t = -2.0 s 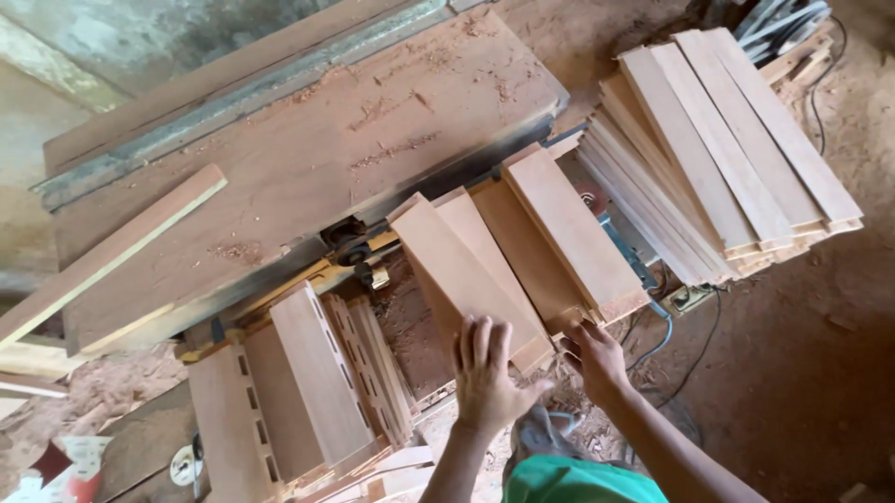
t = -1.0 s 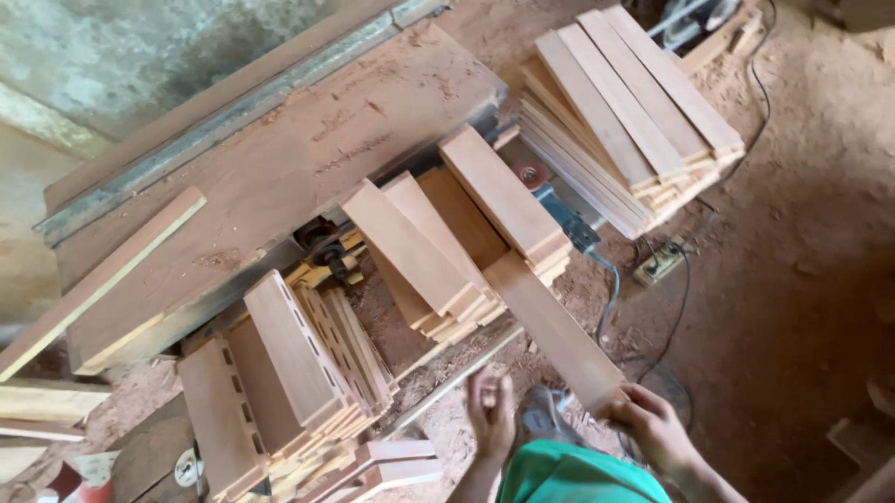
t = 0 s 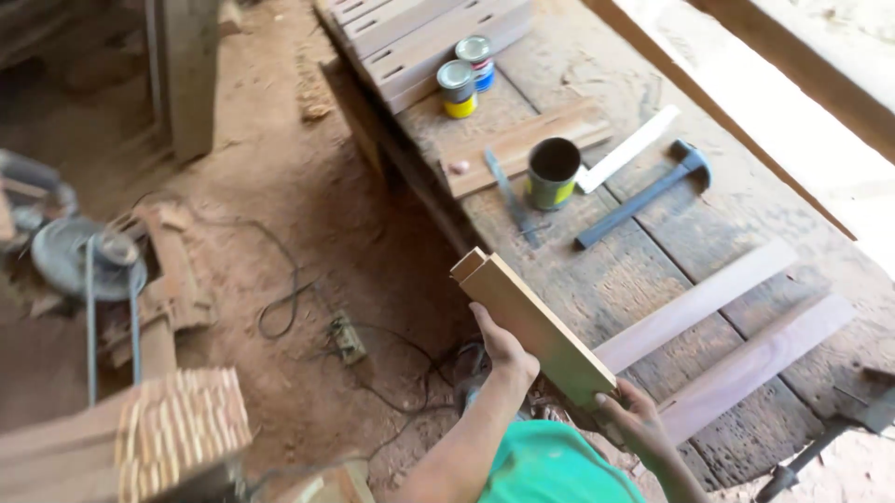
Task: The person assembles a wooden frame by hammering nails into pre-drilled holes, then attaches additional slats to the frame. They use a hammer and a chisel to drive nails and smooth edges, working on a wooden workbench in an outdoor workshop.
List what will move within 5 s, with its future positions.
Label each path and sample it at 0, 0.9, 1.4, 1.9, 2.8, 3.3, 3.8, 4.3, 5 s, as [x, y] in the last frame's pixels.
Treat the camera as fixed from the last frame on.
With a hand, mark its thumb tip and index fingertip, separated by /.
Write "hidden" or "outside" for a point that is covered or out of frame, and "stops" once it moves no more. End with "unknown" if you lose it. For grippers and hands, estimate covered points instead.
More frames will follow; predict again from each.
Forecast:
wooden slat with tenon ends: [536, 330] [513, 280] [477, 283] [445, 261] [278, 151] [343, 217] [350, 220] [373, 220] [335, 239]
thin metal blade knife: [509, 196] [509, 196] [509, 196] [509, 196] [509, 196] [513, 197] [515, 164] [499, 210] [496, 214]
left hand: [469, 311]/[503, 294] [493, 239]/[512, 260] [478, 243]/[482, 264] [433, 221]/[435, 245] [283, 138]/[277, 141] [352, 232]/[355, 199] [365, 239]/[357, 206] [393, 198]/[385, 217] [353, 213]/[347, 236]
right hand: [601, 403]/[595, 384] [518, 370]/[533, 348] [527, 349]/[527, 349] [520, 332]/[512, 335] [413, 231]/[429, 225] [509, 199]/[520, 184] [506, 150]/[505, 142] [478, 196]/[475, 179] [473, 192]/[472, 186]

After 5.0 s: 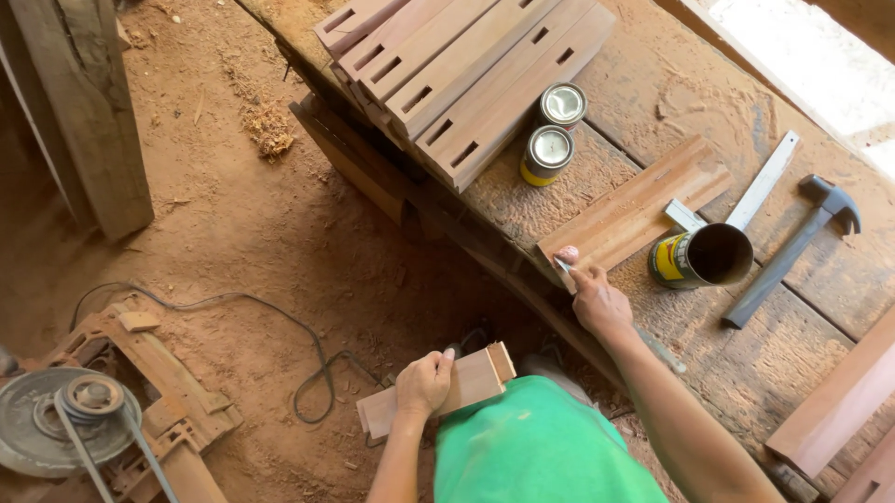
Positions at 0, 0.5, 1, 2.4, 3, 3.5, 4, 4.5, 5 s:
wooden slat with tenon ends: [435, 390] [438, 371] [473, 345] [488, 341] [495, 334] [504, 331] [509, 329] [514, 322] [516, 317]
thin metal blade knife: [618, 314] [622, 311] [642, 344] [721, 354] [749, 340] [676, 348] [670, 346] [677, 342] [694, 335]
left hand: [450, 354]/[441, 376] [468, 350]/[447, 346] [509, 363]/[477, 299] [518, 348]/[513, 296] [515, 335]/[509, 292] [535, 332]/[507, 297] [541, 333]/[520, 300] [542, 333]/[518, 294] [542, 329]/[513, 285]
right hand: [580, 288]/[570, 275] [578, 283]/[566, 278] [617, 340]/[595, 316] [670, 337]/[641, 318] [686, 325]/[651, 312] [626, 327]/[603, 297] [622, 326]/[605, 304] [637, 330]/[620, 308] [642, 326]/[626, 306]

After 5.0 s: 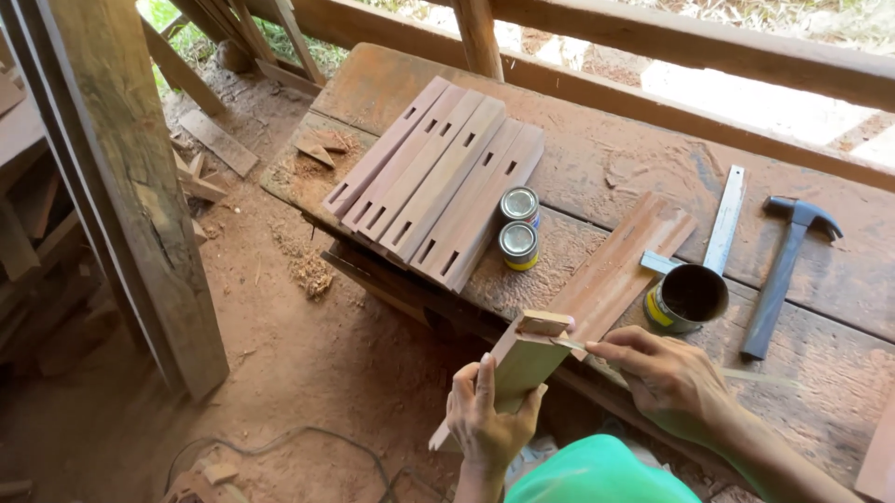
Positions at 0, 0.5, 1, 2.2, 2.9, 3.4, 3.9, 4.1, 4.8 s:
wooden slat with tenon ends: [505, 381] [504, 384] [520, 394] [513, 392] [526, 427] [541, 417] [462, 451] [445, 453] [429, 464]
thin metal blade knife: [671, 362] [664, 375] [680, 374] [669, 382] [644, 386] [686, 383] [680, 382] [662, 364] [643, 350]
left hand: [537, 388]/[487, 353] [532, 389]/[488, 354] [542, 418]/[498, 347] [531, 413]/[493, 343] [530, 445]/[529, 371] [549, 452]/[535, 370] [477, 452]/[445, 395] [461, 466]/[423, 412] [437, 470]/[401, 423]
right hand: [616, 363]/[596, 349] [616, 377]/[597, 369] [626, 376]/[604, 366] [617, 388]/[601, 378] [596, 387]/[594, 371] [628, 383]/[629, 369] [629, 356]/[620, 341] [609, 349]/[601, 338] [595, 345]/[583, 332]

